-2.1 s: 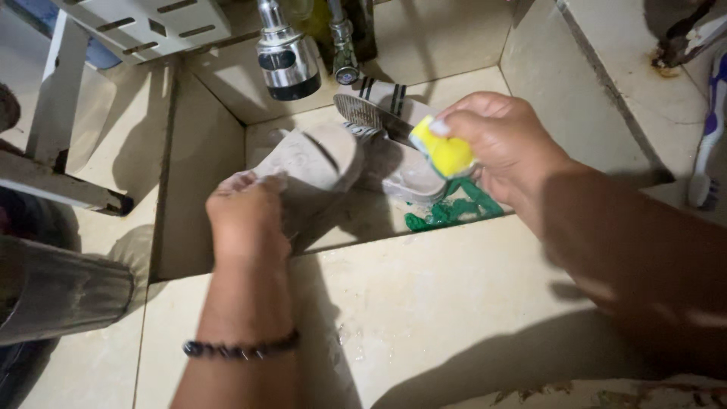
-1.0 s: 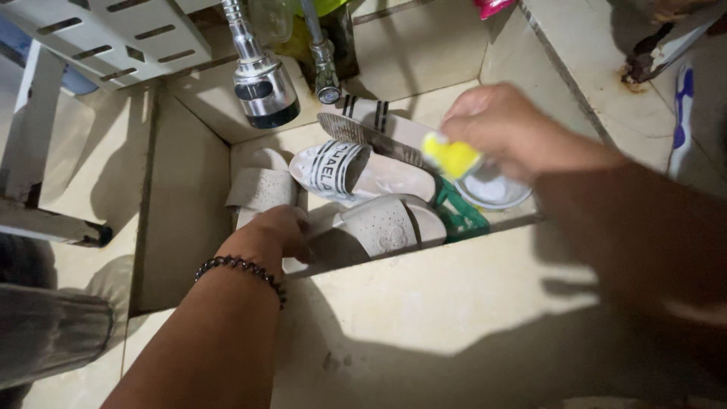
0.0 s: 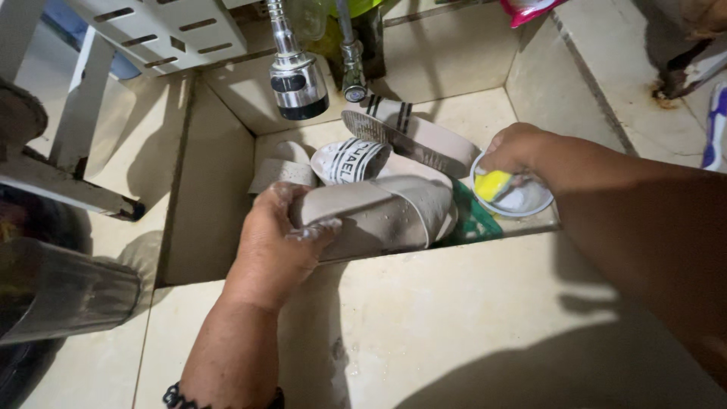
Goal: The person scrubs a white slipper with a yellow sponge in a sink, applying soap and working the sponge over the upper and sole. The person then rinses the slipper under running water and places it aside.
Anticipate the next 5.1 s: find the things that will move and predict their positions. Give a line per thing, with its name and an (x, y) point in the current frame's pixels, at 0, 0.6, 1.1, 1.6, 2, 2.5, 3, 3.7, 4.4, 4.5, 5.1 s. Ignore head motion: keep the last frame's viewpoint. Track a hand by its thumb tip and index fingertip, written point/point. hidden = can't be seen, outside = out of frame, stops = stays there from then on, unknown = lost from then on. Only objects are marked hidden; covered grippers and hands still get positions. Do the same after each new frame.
off-white slide slipper: (373, 216) (375, 207) (367, 224) (345, 243) (341, 244) (331, 253) (363, 232) (328, 256) (367, 225) (341, 241) (376, 207)
yellow sponge: (493, 184) (501, 179) (411, 169) (378, 235) (374, 234) (360, 251) (389, 197) (356, 260) (400, 194) (367, 228) (405, 198)
left hand: (336, 225)/(315, 198) (341, 240)/(305, 210) (342, 251)/(324, 222) (363, 254)/(336, 219) (357, 255)/(332, 225) (366, 243)/(328, 223) (355, 251)/(332, 222) (355, 241)/(326, 227) (359, 246)/(330, 214) (359, 241)/(332, 216) (388, 220)/(364, 180)
right hand: (478, 169)/(487, 169) (487, 157)/(488, 150) (411, 144)/(395, 127) (364, 209)/(360, 195) (360, 204)/(353, 193) (344, 227)/(336, 214) (366, 182)/(358, 172) (350, 230)/(343, 217) (379, 173)/(374, 169) (363, 200)/(356, 194) (400, 172)/(395, 165)

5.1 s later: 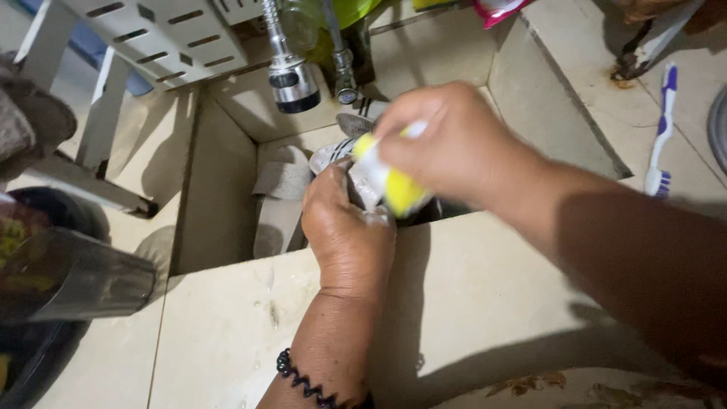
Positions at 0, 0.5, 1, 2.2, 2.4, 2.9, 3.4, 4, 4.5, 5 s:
off-white slide slipper: (369, 187) (388, 167) hidden hidden (430, 164) (423, 170) (414, 192) (387, 157) (403, 183) (406, 187)
yellow sponge: (393, 176) (404, 152) (419, 166) (427, 177) (456, 146) (444, 157) (462, 159) (502, 101) (439, 147) (434, 163)
left hand: (380, 199)/(357, 164) (400, 163)/(380, 148) (426, 171)/(407, 146) (424, 169)/(414, 153) (425, 180)/(414, 160) (425, 186)/(413, 154) (389, 224)/(382, 182) (379, 188)/(351, 128) (425, 218)/(372, 179) (383, 208)/(380, 199)
right hand: (387, 153)/(382, 148) (388, 131)/(382, 126) (414, 141)/(414, 132) (431, 151)/(431, 143) (446, 129)/(446, 121) (439, 190)/(425, 143) (446, 176)/(444, 151) (483, 127)/(481, 74) (419, 135)/(414, 125) (414, 139)/(411, 130)

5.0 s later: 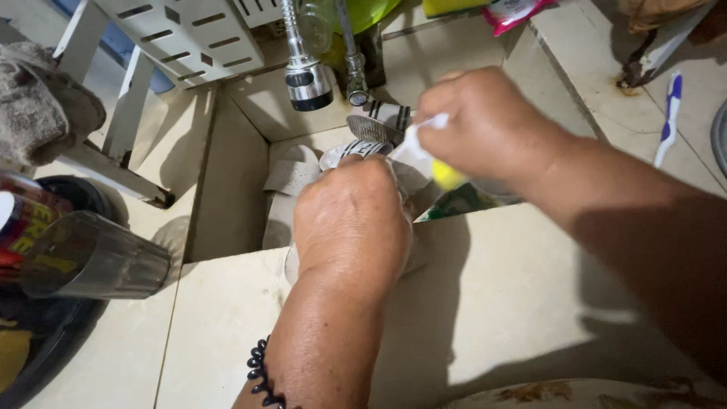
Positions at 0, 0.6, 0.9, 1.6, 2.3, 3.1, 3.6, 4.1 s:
off-white slide slipper: (409, 182) (406, 191) (408, 187) (412, 176) (409, 186) (426, 176) (417, 177) (398, 200)
yellow sponge: (437, 159) (425, 176) (419, 176) (455, 136) (434, 161) (464, 133) (454, 142) (415, 171)
left hand: (385, 201)/(383, 193) (381, 197)/(381, 188) (381, 196)/(381, 188) (383, 200)/(384, 189) (389, 203)/(383, 188) (399, 203)/(413, 178) (392, 203)/(399, 189) (397, 215)/(384, 181)
right hand: (418, 136)/(415, 126) (406, 145)/(404, 139) (407, 140)/(403, 130) (434, 114)/(436, 106) (417, 135)/(420, 125) (443, 112)/(449, 102) (440, 120)/(446, 112) (403, 144)/(407, 133)

